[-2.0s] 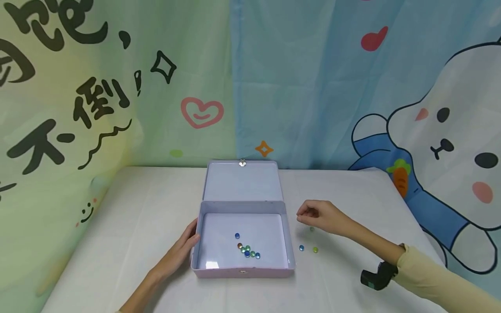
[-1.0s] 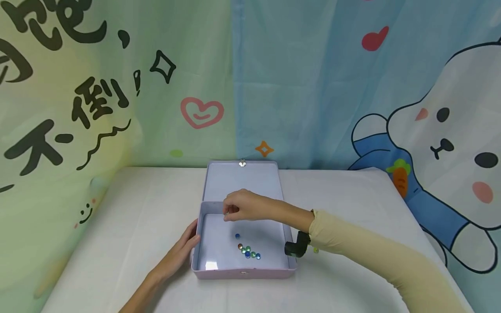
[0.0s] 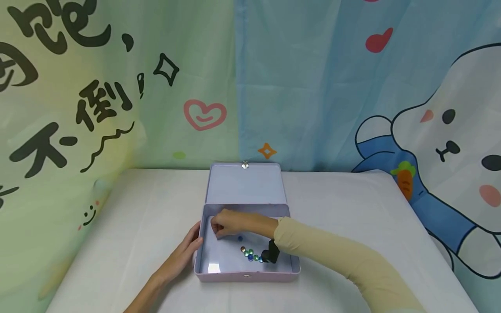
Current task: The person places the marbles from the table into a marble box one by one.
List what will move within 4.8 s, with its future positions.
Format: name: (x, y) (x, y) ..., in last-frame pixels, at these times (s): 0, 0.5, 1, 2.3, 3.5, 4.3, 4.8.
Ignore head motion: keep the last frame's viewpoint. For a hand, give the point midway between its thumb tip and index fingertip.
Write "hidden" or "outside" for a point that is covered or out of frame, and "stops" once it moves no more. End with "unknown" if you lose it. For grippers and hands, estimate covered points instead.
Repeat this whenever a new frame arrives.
right hand: (224, 234) (222, 236) (223, 236) (315, 232) (322, 254) (322, 253) (321, 249)

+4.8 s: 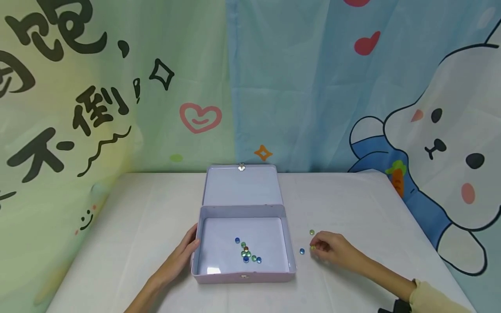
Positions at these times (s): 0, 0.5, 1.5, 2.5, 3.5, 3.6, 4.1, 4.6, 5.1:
yellow-green glass marble: (313, 248) (299, 231) (221, 222) hidden (238, 247) stops
right hand: (317, 248) (302, 232) (228, 224) (221, 235) (239, 220) (252, 216) (311, 224) (304, 247) (304, 250)

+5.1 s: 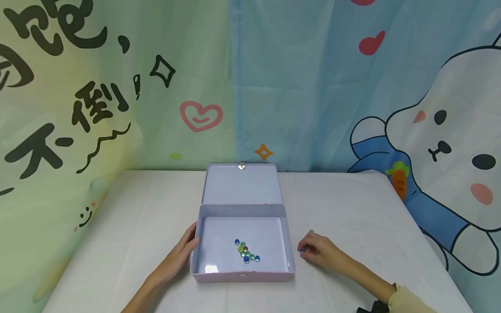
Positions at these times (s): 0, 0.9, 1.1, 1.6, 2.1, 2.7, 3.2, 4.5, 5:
blue glass marble: (302, 251) (302, 251) (303, 249) (303, 226) (273, 218) (230, 220) (217, 230) hidden (260, 259)
right hand: (304, 250) (305, 250) (305, 249) (307, 225) (277, 218) (236, 221) (224, 229) (218, 227) (254, 211)

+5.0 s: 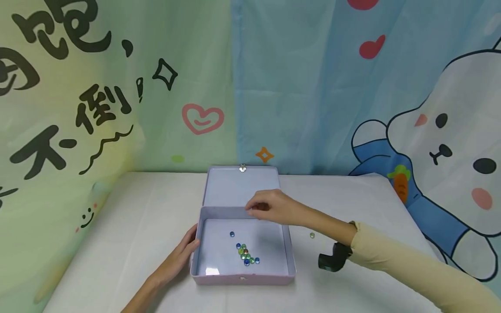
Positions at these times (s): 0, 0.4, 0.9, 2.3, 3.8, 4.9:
pale green clear marble: (312, 235) (312, 235) hidden hidden (252, 211) hidden
right hand: (254, 213) (304, 208) (314, 232) (314, 232) (255, 212) (225, 237)

